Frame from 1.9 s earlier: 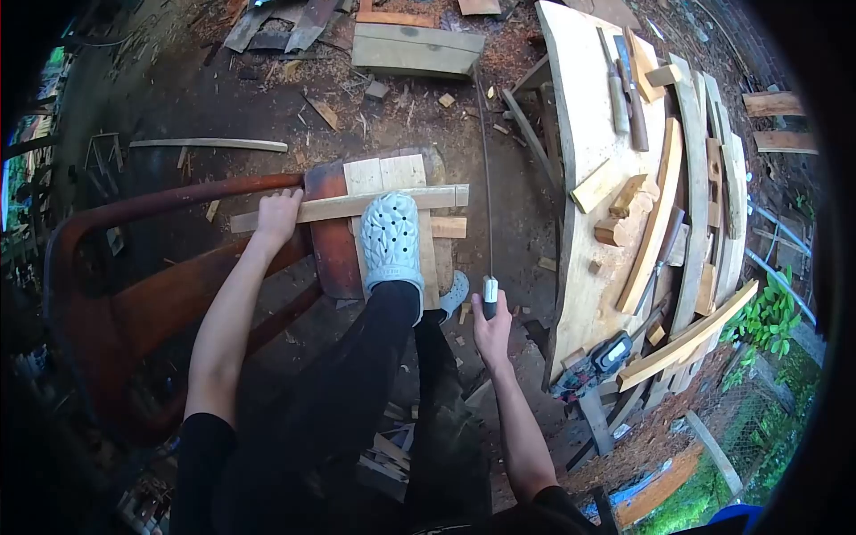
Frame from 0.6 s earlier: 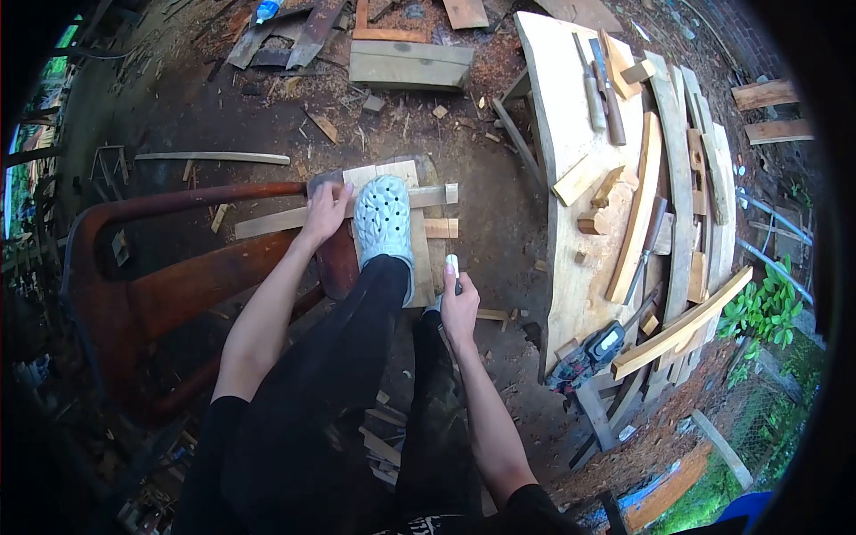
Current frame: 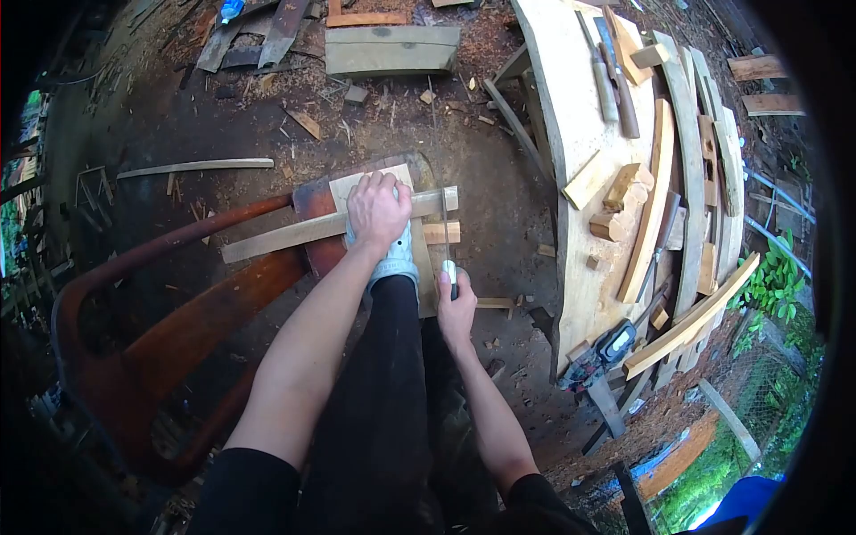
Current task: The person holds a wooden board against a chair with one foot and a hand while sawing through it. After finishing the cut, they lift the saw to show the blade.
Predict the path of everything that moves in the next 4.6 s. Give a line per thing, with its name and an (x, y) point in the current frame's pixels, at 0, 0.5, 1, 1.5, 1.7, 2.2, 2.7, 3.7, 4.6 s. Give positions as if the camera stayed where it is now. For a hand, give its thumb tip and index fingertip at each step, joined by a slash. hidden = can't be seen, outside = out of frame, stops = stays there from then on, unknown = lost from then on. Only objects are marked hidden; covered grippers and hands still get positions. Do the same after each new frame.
hand saw with black and white handle: (448, 261) (455, 311) (448, 250) (450, 244) (448, 261) (459, 334) (452, 301) (470, 386) (474, 356)
right hand: (441, 272)/(448, 280) (447, 324)/(456, 331) (438, 258)/(445, 275) (442, 256)/(445, 276) (440, 274)/(444, 287) (450, 346)/(456, 355) (444, 318)/(449, 328) (461, 398)/(462, 410) (465, 369)/(463, 382)

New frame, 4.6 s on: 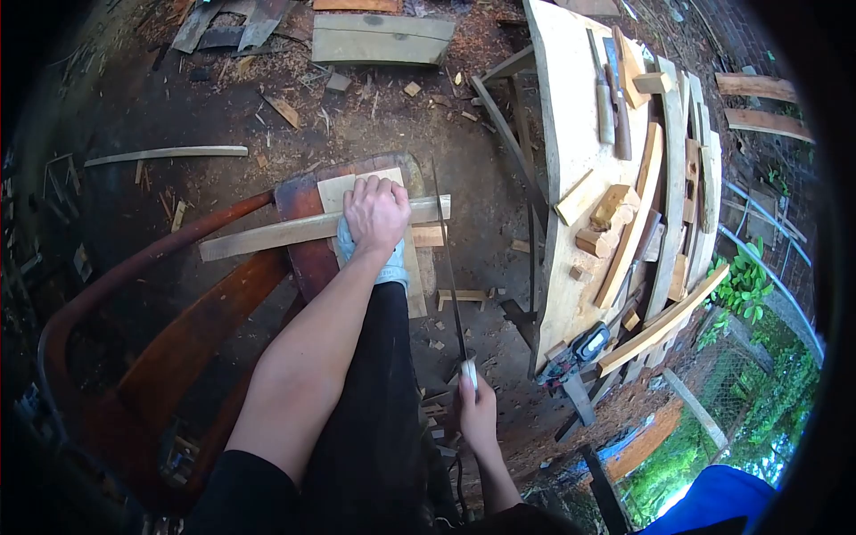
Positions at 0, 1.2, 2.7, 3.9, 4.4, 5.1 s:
hand saw with black and white handle: (467, 361) (442, 233) (444, 227) (478, 367) (454, 278) (451, 250)
right hand: (460, 374)/(456, 385) (438, 256)/(439, 277) (440, 250)/(436, 276) (473, 390)/(469, 403) (450, 305)/(450, 325) (447, 289)/(447, 303)

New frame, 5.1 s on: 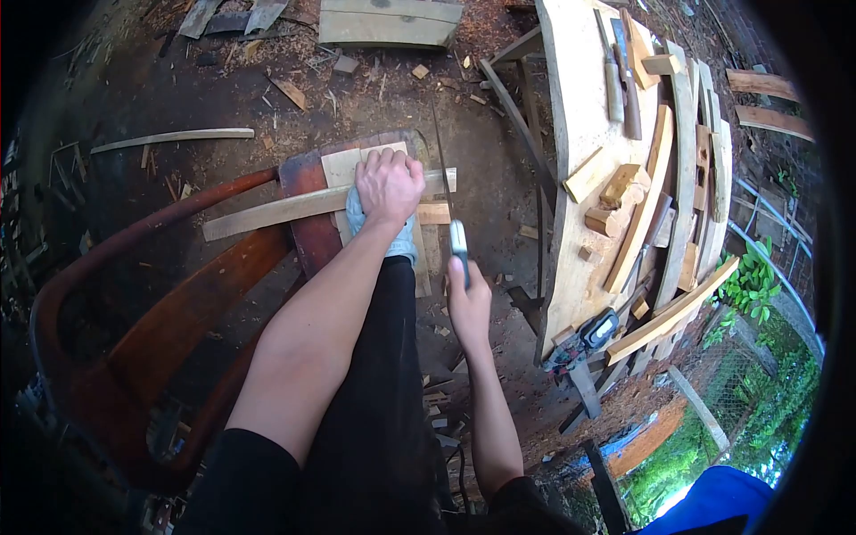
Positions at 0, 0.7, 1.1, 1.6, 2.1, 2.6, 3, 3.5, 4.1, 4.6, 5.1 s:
hand saw with black and white handle: (456, 223) (453, 197) (451, 201) (482, 287) (455, 192) (469, 294) (461, 202) (493, 322) (492, 341) (455, 187) (452, 237)
right hand: (452, 263)/(451, 279) (455, 224)/(450, 257) (451, 236)/(442, 262) (486, 335)/(472, 353) (460, 229)/(447, 257) (473, 338)/(459, 359) (471, 232)/(460, 272) (501, 367)/(483, 388) (497, 378)/(482, 397) (465, 210)/(452, 244) (446, 295)/(450, 298)

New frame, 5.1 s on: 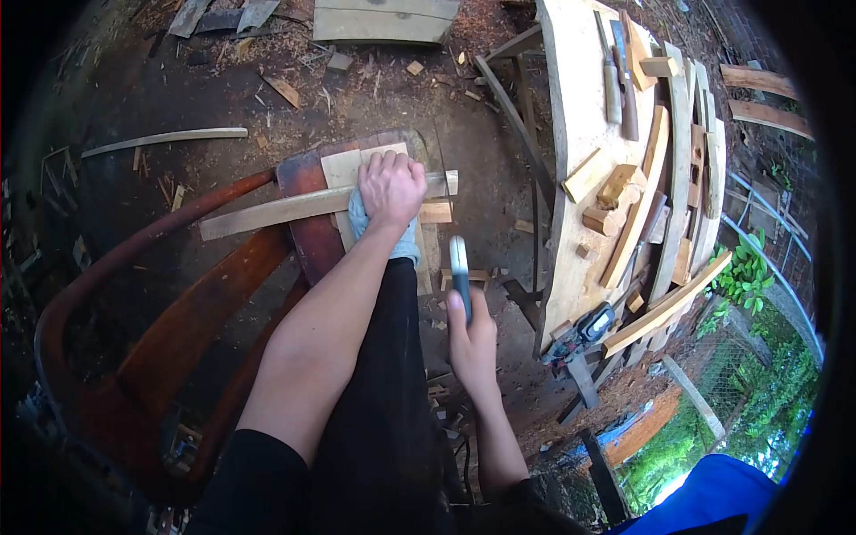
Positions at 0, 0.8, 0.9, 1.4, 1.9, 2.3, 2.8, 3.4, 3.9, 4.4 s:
hand saw with black and white handle: (456, 239) (455, 196) (447, 177) (455, 212) (482, 288) (460, 228) (456, 220) (490, 345) (469, 270) (448, 181)
right hand: (452, 297)/(455, 299) (456, 234)/(454, 254) (445, 209)/(444, 233) (453, 256)/(454, 275) (485, 335)/(481, 348) (459, 269)/(458, 285) (455, 255)/(454, 267) (488, 382)/(484, 387) (469, 312)/(469, 317) (447, 206)/(445, 229)

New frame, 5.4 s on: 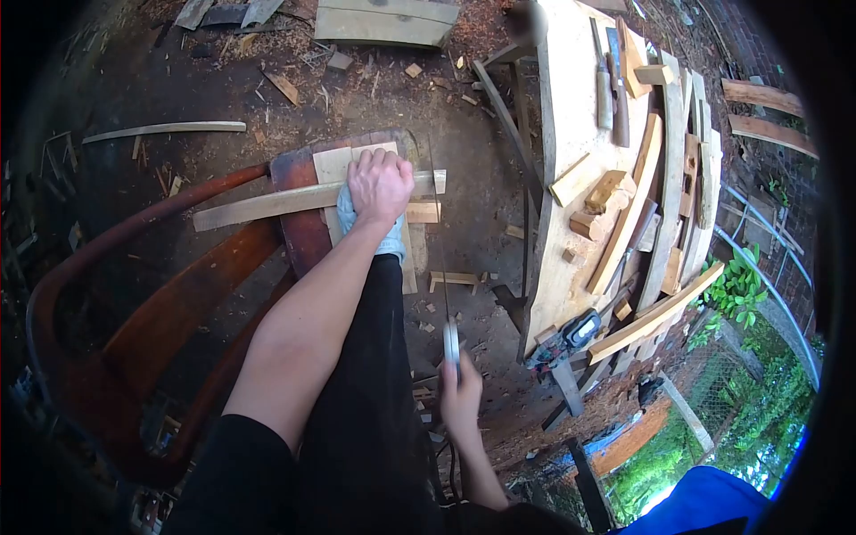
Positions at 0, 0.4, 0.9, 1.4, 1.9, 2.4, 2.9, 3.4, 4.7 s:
hand saw with black and white handle: (449, 325) (440, 191) (440, 178) (438, 175) (433, 161) (433, 163) (436, 167) (437, 171) (438, 174)
right hand: (444, 362)/(445, 368) (442, 216)/(435, 245) (435, 207)/(428, 234) (437, 202)/(433, 233) (432, 192)/(435, 216) (434, 190)/(435, 218) (432, 199)/(433, 223) (435, 204)/(434, 233) (436, 203)/(434, 235)

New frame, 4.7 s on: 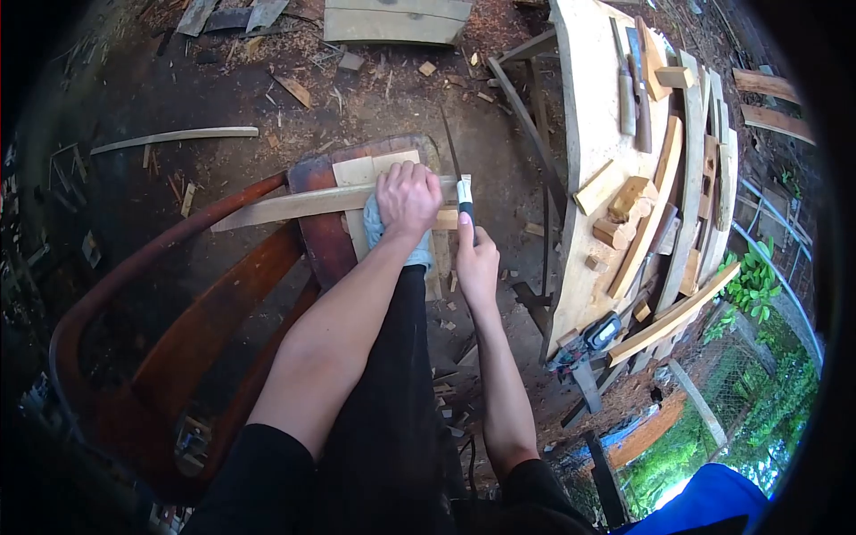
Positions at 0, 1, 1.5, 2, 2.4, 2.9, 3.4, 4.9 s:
hand saw with black and white handle: (463, 185) (461, 182) (489, 356) (473, 287) (466, 221) (490, 372) (477, 323) (490, 377)
right hand: (462, 216)/(460, 247) (465, 210)/(455, 241) (486, 388)/(481, 397) (471, 328)/(466, 339) (464, 253)/(457, 266) (482, 401)/(473, 404) (474, 363)/(469, 369) (484, 405)/(475, 411)

